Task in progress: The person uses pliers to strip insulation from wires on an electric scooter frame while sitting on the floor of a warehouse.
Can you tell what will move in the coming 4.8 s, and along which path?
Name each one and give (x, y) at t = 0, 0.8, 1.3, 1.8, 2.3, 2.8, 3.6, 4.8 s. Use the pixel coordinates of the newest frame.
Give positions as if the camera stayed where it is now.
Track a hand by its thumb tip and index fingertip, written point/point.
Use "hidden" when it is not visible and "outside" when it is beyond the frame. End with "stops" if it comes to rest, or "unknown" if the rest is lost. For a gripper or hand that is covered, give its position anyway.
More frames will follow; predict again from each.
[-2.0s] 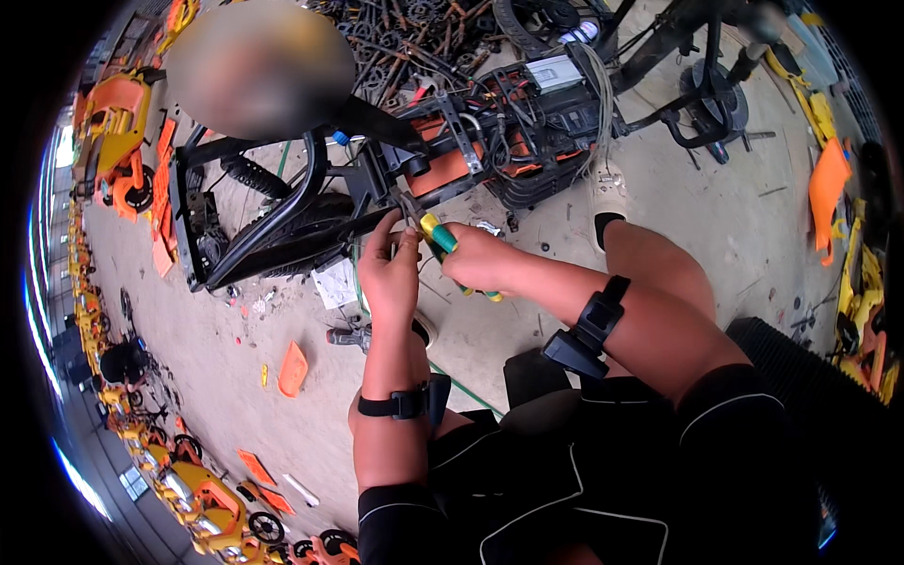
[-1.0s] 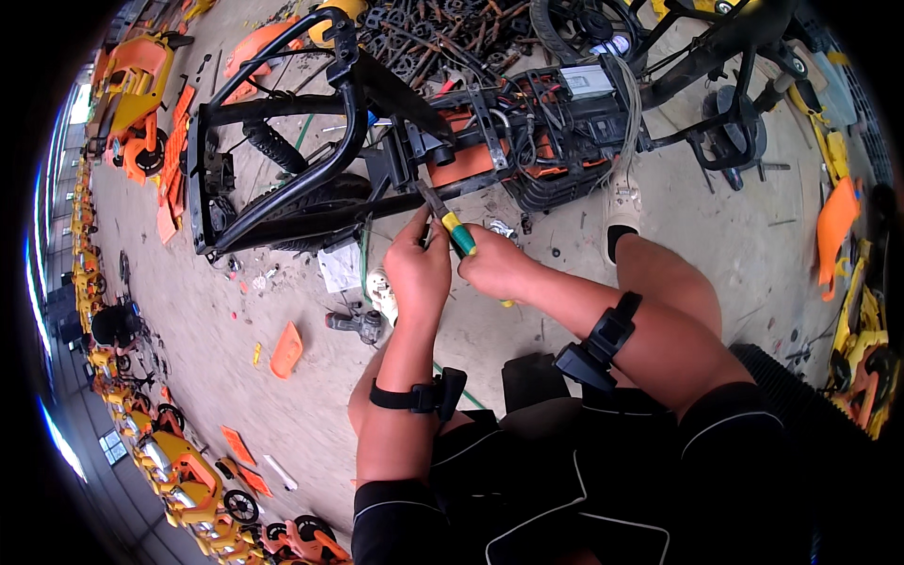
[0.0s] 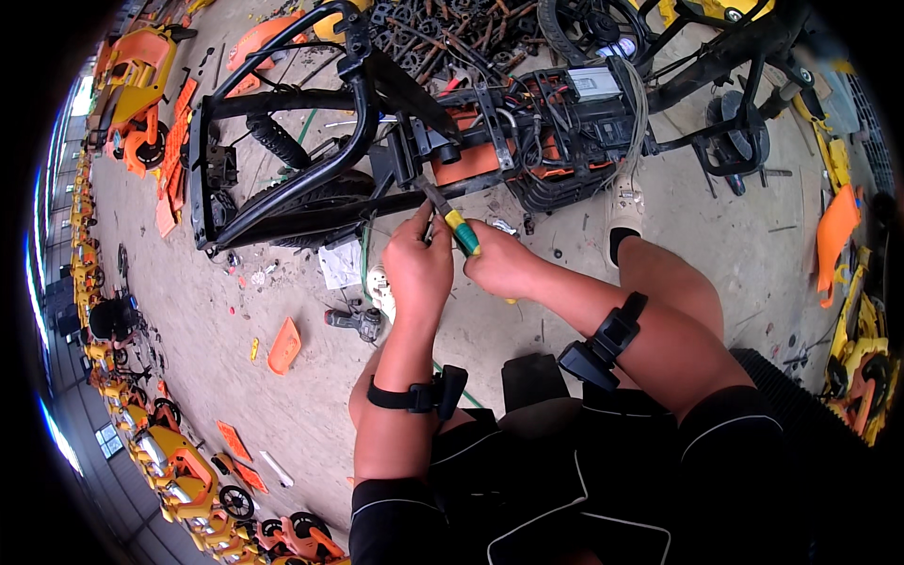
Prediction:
green and yellow pliers: (460, 229) (466, 218) (471, 219) (482, 217) (479, 231) (480, 239) (487, 243) (473, 234)
thin electrical wires: (429, 226) (434, 218) (439, 218) (446, 217) (443, 226) (438, 235) (442, 234) (433, 222)
left hand: (439, 220)/(427, 205) (439, 215)/(428, 197) (444, 217)/(433, 199) (453, 216)/(442, 199) (451, 221)/(440, 215) (449, 231)/(437, 226) (452, 235)/(443, 230) (433, 232)/(430, 224)
right hand: (470, 260)/(463, 236) (472, 251)/(468, 224) (474, 248)/(467, 222) (484, 241)/(482, 214) (482, 255)/(486, 236) (478, 260)/(488, 240) (484, 258)/(497, 240) (475, 253)/(489, 237)

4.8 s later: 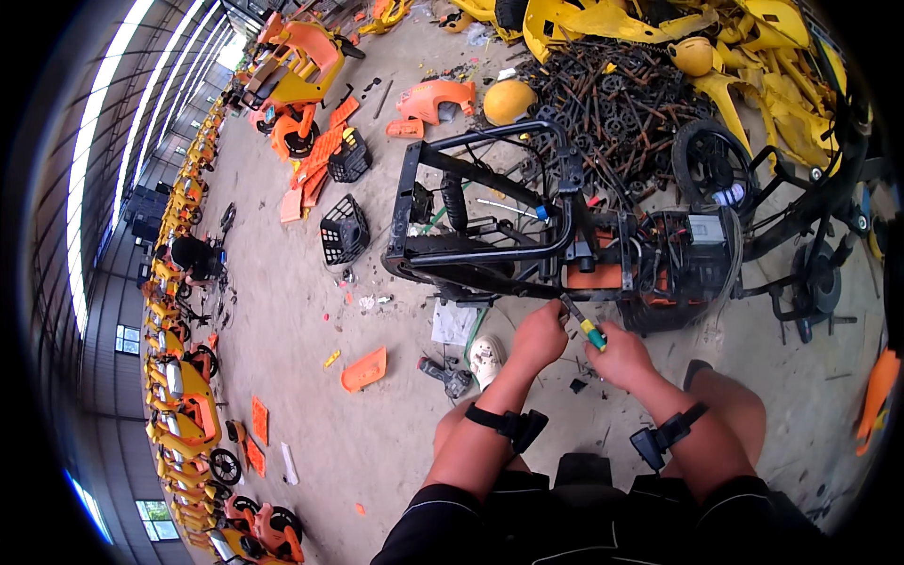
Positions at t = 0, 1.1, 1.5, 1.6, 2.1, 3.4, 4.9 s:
green and yellow pliers: (592, 332) (591, 348) (592, 350) (590, 348) (611, 353) (615, 321) (590, 314)
thin electrical wires: (564, 314) (567, 332) (568, 329) (568, 333) (589, 333) (528, 319) (553, 299)
left hand: (562, 321)/(561, 314) (553, 339)/(558, 331) (548, 344)/(557, 330) (563, 339)/(570, 324) (578, 336)/(577, 332) (526, 321)/(533, 324) (562, 293)/(565, 300)
right hand: (590, 346)/(602, 338) (590, 365)/(598, 352) (579, 365)/(578, 370) (589, 360)/(591, 363) (593, 375)/(593, 371) (614, 359)/(606, 325) (598, 340)/(592, 319)

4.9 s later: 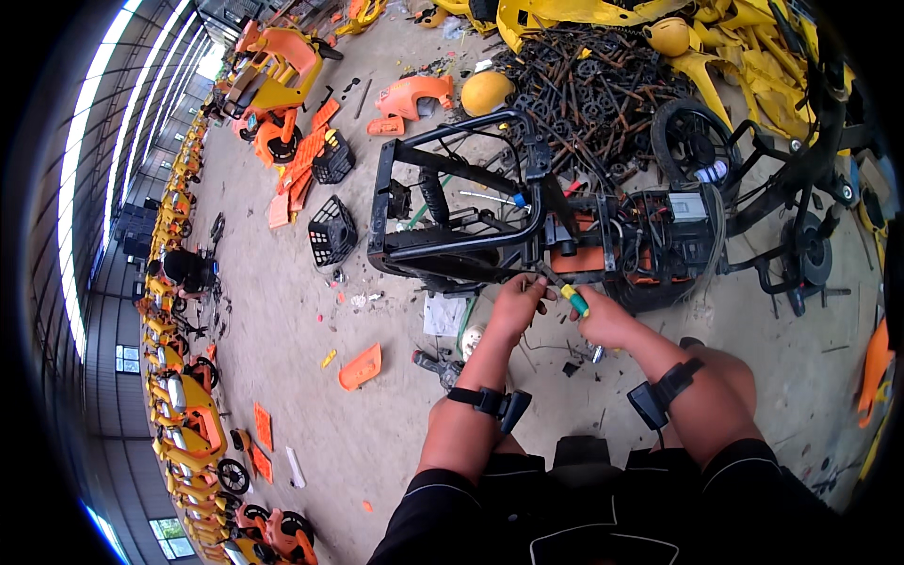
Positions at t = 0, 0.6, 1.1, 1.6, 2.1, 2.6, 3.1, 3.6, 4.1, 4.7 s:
green and yellow pliers: (573, 297) (570, 285) (600, 273) (571, 314) (569, 309) (574, 314) (576, 318) (576, 310) (595, 277) (576, 397)
thin electrical wires: (535, 284) (528, 279) (527, 305) (535, 305) (531, 303) (535, 309) (533, 312) (533, 307) (499, 322) hidden
left hand: (544, 278)/(547, 284) (536, 281)/(537, 283) (536, 307)/(533, 309) (547, 301)/(543, 297) (544, 299)/(541, 299) (552, 307)/(545, 301) (548, 309)/(543, 305) (546, 303)/(540, 303) (513, 313)/(506, 313) (576, 362)/(586, 375)
right hand: (583, 322)/(576, 302) (572, 305)/(573, 287) (597, 294)/(603, 276) (580, 333)/(578, 315) (585, 331)/(580, 305) (592, 334)/(586, 311) (594, 336)/(590, 315) (594, 328)/(590, 305) (608, 297)/(606, 269) (579, 416)/(591, 379)

